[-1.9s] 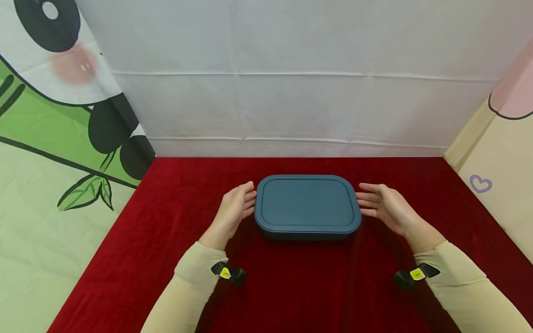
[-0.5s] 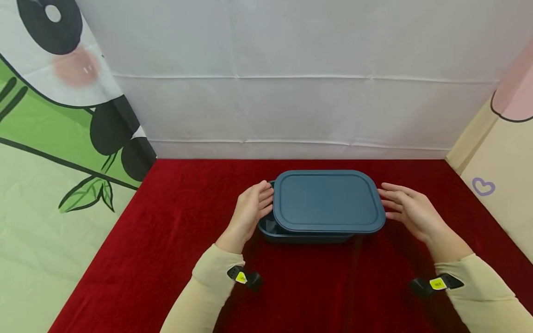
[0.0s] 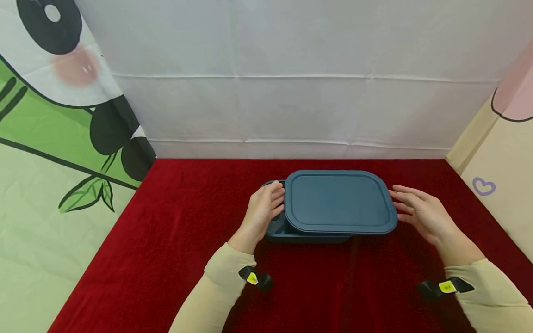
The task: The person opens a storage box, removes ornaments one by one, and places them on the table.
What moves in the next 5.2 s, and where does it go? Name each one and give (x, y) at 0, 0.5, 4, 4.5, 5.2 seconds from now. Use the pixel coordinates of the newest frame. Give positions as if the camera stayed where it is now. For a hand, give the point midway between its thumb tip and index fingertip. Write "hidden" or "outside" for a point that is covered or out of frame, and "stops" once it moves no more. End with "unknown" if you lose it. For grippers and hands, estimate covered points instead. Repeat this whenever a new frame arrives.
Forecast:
blue box lid: (340, 202) (355, 202) (415, 220) stops
left hand: (272, 182) (289, 183) (389, 219) (386, 216) (389, 210)
right hand: (386, 189) (401, 190) unknown

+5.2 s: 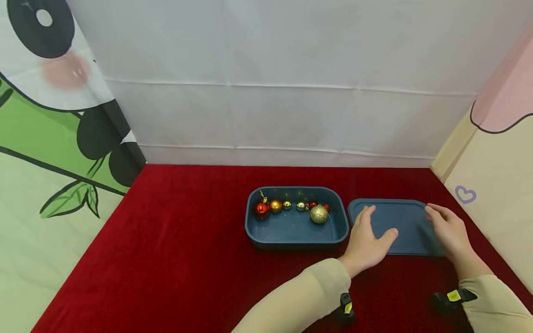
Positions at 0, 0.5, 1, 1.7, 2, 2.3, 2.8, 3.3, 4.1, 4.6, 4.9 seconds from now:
left hand: (377, 215) (369, 210) (358, 206) (336, 204) (327, 204) (320, 204) (315, 205) (315, 208) (314, 207) (312, 205) (310, 203)
right hand: (417, 206) (395, 202) (371, 201) (343, 202) (336, 204) stops

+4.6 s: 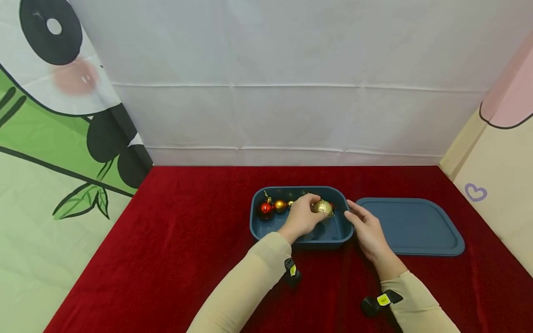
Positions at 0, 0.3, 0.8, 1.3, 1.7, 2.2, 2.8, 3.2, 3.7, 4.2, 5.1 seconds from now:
large gold glitter ornament: (323, 209) (322, 207) (317, 204) (306, 200) (294, 199) (281, 198) (267, 195) (259, 194) (246, 194) (233, 197) (212, 206)
left hand: (316, 205) (314, 203) (309, 200) (298, 197) (286, 197) (273, 196) (259, 193) (250, 192) (237, 192) (224, 195) (203, 204)

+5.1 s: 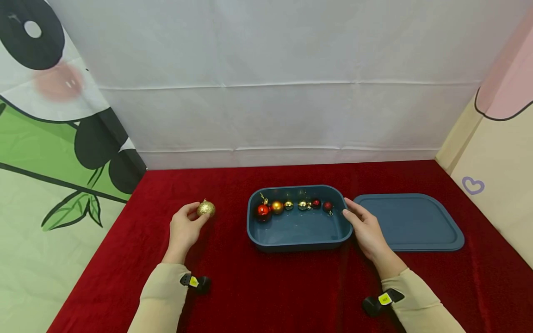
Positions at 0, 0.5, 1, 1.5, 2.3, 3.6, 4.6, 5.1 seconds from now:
left hand: (197, 208) (195, 212) (193, 212) (193, 208) (210, 200) (243, 202) (260, 202) (268, 203)

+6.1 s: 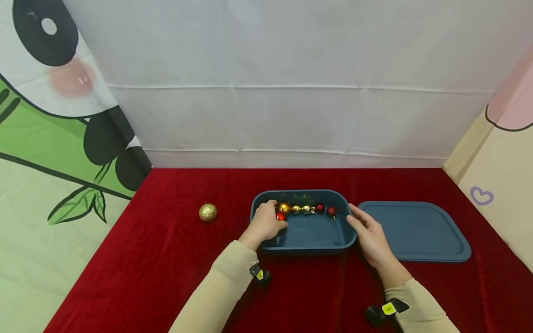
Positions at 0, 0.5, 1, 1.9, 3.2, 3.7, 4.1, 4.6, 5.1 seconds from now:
large shiny red ornament: (278, 218) (280, 214) (276, 210) (262, 203) (221, 199) (206, 201) (195, 203) (188, 209) (188, 212)
left hand: (274, 212) (275, 210) (271, 207) (255, 201) (215, 197) (200, 199) (188, 200) (180, 205) (181, 209)

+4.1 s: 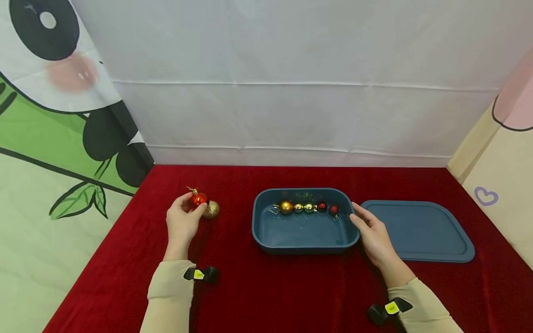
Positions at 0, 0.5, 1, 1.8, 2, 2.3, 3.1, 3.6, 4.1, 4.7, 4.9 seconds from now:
large shiny red ornament: (199, 201) (191, 206) (192, 210) stops
left hand: (192, 198) (183, 202) (184, 206) (180, 205) (179, 203) (181, 198) (213, 193) (237, 194) (257, 195) (270, 196) (273, 196)

